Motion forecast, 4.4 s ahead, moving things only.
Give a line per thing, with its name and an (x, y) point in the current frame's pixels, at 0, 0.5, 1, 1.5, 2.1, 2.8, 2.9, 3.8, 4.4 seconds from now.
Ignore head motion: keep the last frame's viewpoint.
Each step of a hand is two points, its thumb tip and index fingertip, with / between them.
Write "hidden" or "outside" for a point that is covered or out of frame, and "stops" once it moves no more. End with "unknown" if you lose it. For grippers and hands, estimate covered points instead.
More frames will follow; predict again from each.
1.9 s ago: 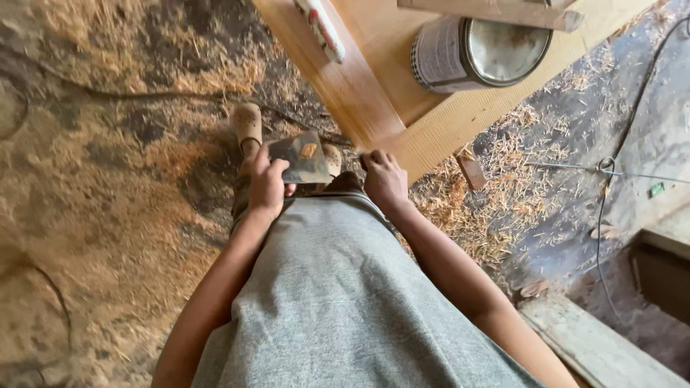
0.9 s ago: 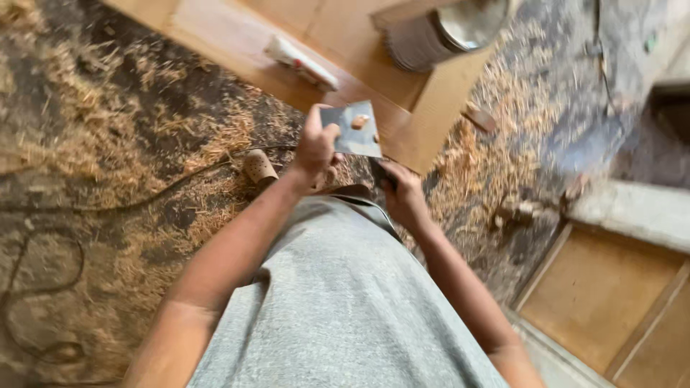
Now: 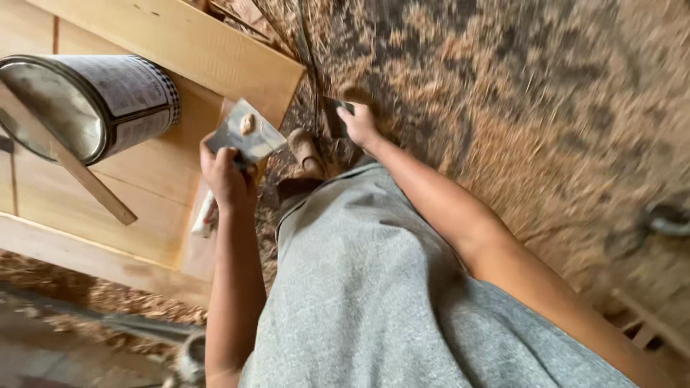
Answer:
wide metal scraper with putty: (247, 135) (232, 165) (226, 179) (221, 185) (232, 224) (278, 281) (277, 290) (277, 333) (261, 316)
small dark metal scraper: (335, 116) (294, 135) (281, 134) (286, 126) (263, 176) (257, 285) (261, 304) (211, 284) (192, 280)
left hand: (233, 145)/(223, 131) (219, 174)/(215, 163) (213, 187)/(210, 175) (209, 193)/(204, 186) (229, 235)/(220, 227) (272, 288)/(269, 279) (271, 296)/(269, 288) (283, 341)/(277, 336) (265, 324)/(261, 320)
right hand: (337, 102)/(334, 102) (297, 136)/(300, 130) (282, 140)/(283, 134) (280, 133)/(284, 140) (266, 168)/(264, 164) (255, 271)/(254, 288) (257, 290)/(259, 307) (209, 285)/(214, 284) (188, 277)/(199, 280)

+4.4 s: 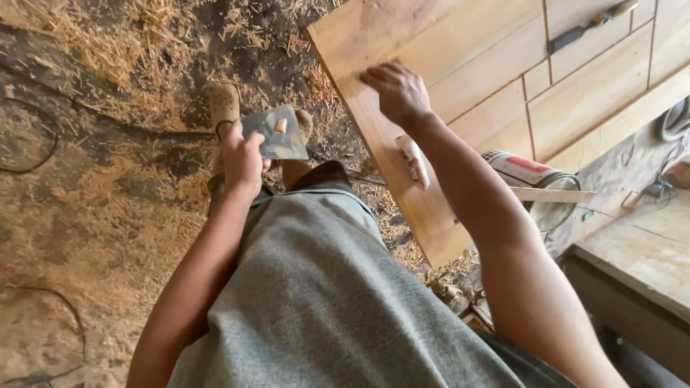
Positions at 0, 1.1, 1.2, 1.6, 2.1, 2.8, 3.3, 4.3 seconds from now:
wide metal scraper with putty: (274, 134) (304, 143) (301, 141) (282, 135) (282, 148) (288, 124) (291, 100) (318, 26)
small dark metal scraper: (369, 79) (383, 85) (394, 47) hidden hidden (324, 119) (317, 113) (313, 112)
left hand: (260, 133)/(255, 114) (292, 141)/(292, 128) (289, 142)/(289, 129) (267, 136)/(267, 125) (266, 146)/(265, 133) (276, 129)/(262, 116) (273, 93)/(286, 77) outside
right hand: (379, 86)/(361, 84) (401, 82)/(385, 76) (401, 63)/(393, 47) (358, 103)/(340, 89) (393, 80)/(384, 69) (332, 123)/(326, 104) (342, 120)/(316, 107) (308, 117)/(322, 117)

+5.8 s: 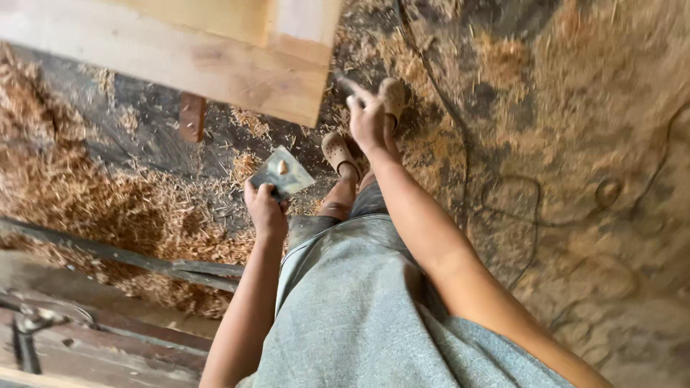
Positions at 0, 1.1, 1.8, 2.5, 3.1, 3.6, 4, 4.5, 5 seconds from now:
wide metal scraper with putty: (281, 175) (266, 187) (232, 161) (166, 144) (115, 48) outside outside outside outside
small dark metal scraper: (347, 86) (284, 210) (311, 130) (269, 110) (98, 15) (112, 30) outside outside outside
left hand: (271, 184)/(267, 179) (252, 191)/(246, 187) (219, 168)/(219, 160) (154, 153)/(153, 140) (93, 46)/(104, 24) outside outside outside outside
right hand: (347, 103)/(341, 90) (289, 204)/(282, 194) (309, 126)/(301, 112) (264, 99)/(265, 91) (120, 17)/(98, 16) (126, 20)/(101, 31) outside outside outside

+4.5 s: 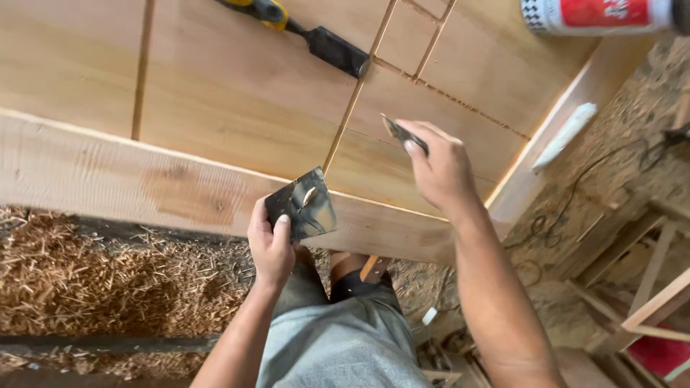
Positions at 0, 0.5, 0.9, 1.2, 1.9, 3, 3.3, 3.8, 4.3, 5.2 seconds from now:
wide metal scraper with putty: (301, 207) (304, 197) (286, 204) (286, 206) (323, 206) (368, 210) (351, 211) (274, 206) (324, 204) (392, 209)
small dark metal scraper: (402, 135) (374, 139) (359, 158) (375, 137) (402, 157) (479, 177) (431, 152) (353, 114) (461, 175) (458, 198)
left hand: (284, 214)/(286, 198) (287, 208)/(285, 192) (268, 216)/(265, 200) (268, 219)/(266, 201) (306, 214)/(308, 195) (354, 212)/(358, 197) (335, 218)/(338, 203) (254, 221)/(253, 204) (305, 212)/(307, 193) (380, 214)/(382, 202)
right hand: (411, 144)/(400, 122) (388, 155)/(379, 137) (363, 155)/(350, 143) (390, 157)/(376, 141) (406, 167)/(398, 158) (482, 191)/(479, 180) (425, 172)/(428, 160) (345, 140)/(350, 118) (470, 189)/(459, 178) (454, 202)/(456, 190)

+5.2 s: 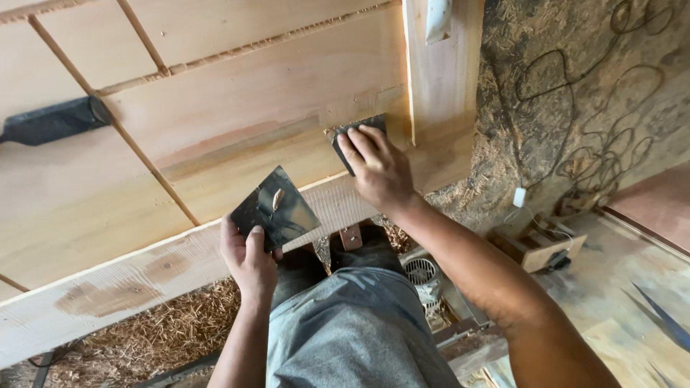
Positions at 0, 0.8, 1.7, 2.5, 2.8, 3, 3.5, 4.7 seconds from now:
wide metal scraper with putty: (274, 210) (273, 194) (330, 175) (284, 190) (313, 180) (333, 175) (335, 167) (273, 179)
small dark metal scraper: (354, 140) (323, 167) (336, 210) (377, 121) (395, 146) (382, 176) (371, 196) (373, 111)
left hand: (258, 227)/(256, 212) (261, 209)/(252, 197) (309, 178)/(318, 155) (265, 197)/(267, 176) (298, 188)/(294, 174) (319, 187)/(315, 170) (314, 178)/(313, 160) (255, 194)/(247, 176)
right hand: (354, 146)/(343, 134) (327, 171)/(319, 147) (362, 198)/(344, 204) (388, 130)/(366, 112) (403, 161)/(394, 145) (391, 188)/(388, 164) (381, 204)/(365, 188) (390, 130)/(373, 107)

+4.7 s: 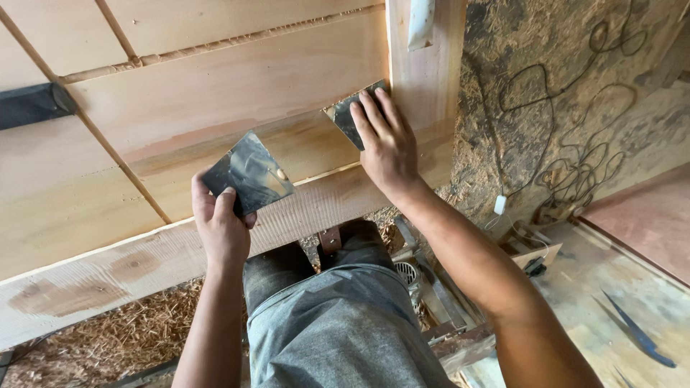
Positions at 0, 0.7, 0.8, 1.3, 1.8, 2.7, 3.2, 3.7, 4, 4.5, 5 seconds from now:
wide metal scraper with putty: (248, 176) (323, 162) (318, 154) (268, 169) (270, 183) (272, 194) (249, 208) (255, 211) (247, 221) (230, 225) (223, 231)
small dark metal scraper: (356, 114) (343, 217) (346, 210) (359, 115) (360, 105) (383, 95) (300, 107) (306, 146) (355, 103) (283, 137) (298, 118)
left hand: (228, 191)/(221, 171) (301, 161)/(310, 136) (297, 154)/(305, 126) (248, 176)/(245, 154) (252, 192)/(251, 169) (256, 203)/(256, 183) (232, 217)/(230, 197) (238, 219)/(234, 202) (231, 230)/(225, 211) (213, 236)/(204, 216) (206, 240)/(196, 218)
right hand: (371, 134)/(356, 110) (359, 217)/(342, 210) (355, 204)/(343, 202) (377, 124)/(362, 104) (380, 126)/(366, 99) (386, 122)/(386, 110) (300, 132)/(304, 114) (327, 144)/(303, 135) (350, 122)/(351, 107) (302, 146)/(277, 130) (304, 130)/(300, 123)

